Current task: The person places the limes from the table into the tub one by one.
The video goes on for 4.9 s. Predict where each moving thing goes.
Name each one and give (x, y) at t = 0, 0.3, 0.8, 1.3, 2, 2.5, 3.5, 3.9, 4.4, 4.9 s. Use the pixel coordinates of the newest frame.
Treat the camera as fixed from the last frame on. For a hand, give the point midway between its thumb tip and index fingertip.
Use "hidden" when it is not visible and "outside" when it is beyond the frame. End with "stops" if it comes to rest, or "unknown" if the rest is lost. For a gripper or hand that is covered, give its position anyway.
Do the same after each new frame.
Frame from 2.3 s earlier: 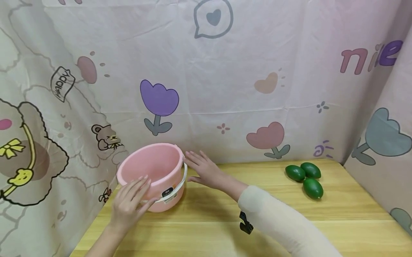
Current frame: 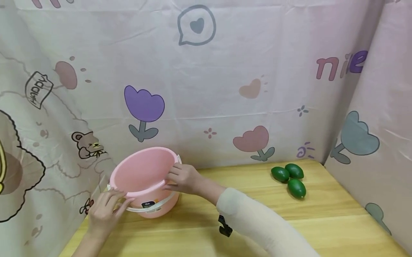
pink plastic tub with white handle: (145, 181) (146, 182) (147, 181) (150, 182) (155, 182) (160, 184) (168, 183) (173, 183) (179, 184) (185, 184)
left hand: (123, 199) (122, 198) (123, 197) (126, 198) (131, 200) (137, 200) (148, 200) (154, 200) (159, 201) (167, 202)
right hand: (159, 186) (159, 185) (159, 186) (162, 187) (167, 189) (172, 190) (182, 189) (187, 190) (194, 190) (201, 191)

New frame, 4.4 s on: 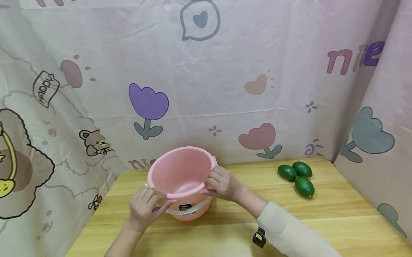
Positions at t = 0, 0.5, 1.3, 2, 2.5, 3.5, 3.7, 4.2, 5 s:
pink plastic tub with white handle: (182, 183) (189, 183) (199, 185) (207, 187) (213, 191) (225, 197) (226, 197) (228, 199) (231, 201)
left hand: (163, 200) (171, 201) (180, 204) (189, 207) (194, 211) (205, 221) (206, 221) (208, 225) (210, 227)
right hand: (198, 189) (205, 190) (215, 194) (225, 200) (233, 205) (245, 215) (245, 216) (249, 221) (252, 224)

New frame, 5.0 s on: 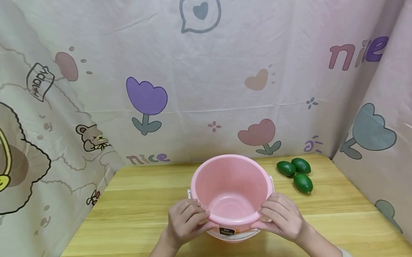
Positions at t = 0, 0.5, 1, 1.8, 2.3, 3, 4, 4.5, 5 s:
right hand: (252, 222) (252, 223) (256, 219) (258, 207) (260, 202) (267, 197) (273, 190) (277, 188) (280, 184)

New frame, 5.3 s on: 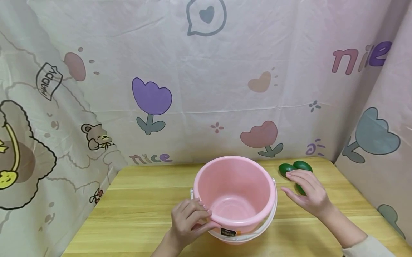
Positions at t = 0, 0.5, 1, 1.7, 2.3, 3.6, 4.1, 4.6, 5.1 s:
right hand: (283, 184) (285, 182) (285, 183) (288, 182) (288, 183) (293, 178) (299, 176) stops

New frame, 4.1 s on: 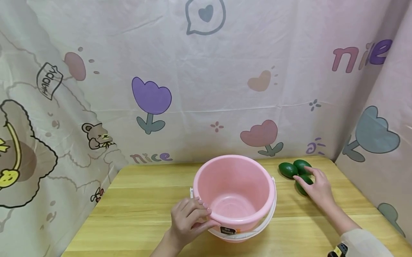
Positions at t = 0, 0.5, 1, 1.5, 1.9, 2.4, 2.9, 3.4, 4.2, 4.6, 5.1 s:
green lime: (305, 184) (304, 184) (304, 184) (305, 183) (304, 182) (305, 182) (308, 182) (311, 181) (318, 179) stops
right hand: (299, 174) (301, 174) (302, 176) (300, 178) (300, 180) (301, 181) (305, 181) (308, 180) (314, 179) stops

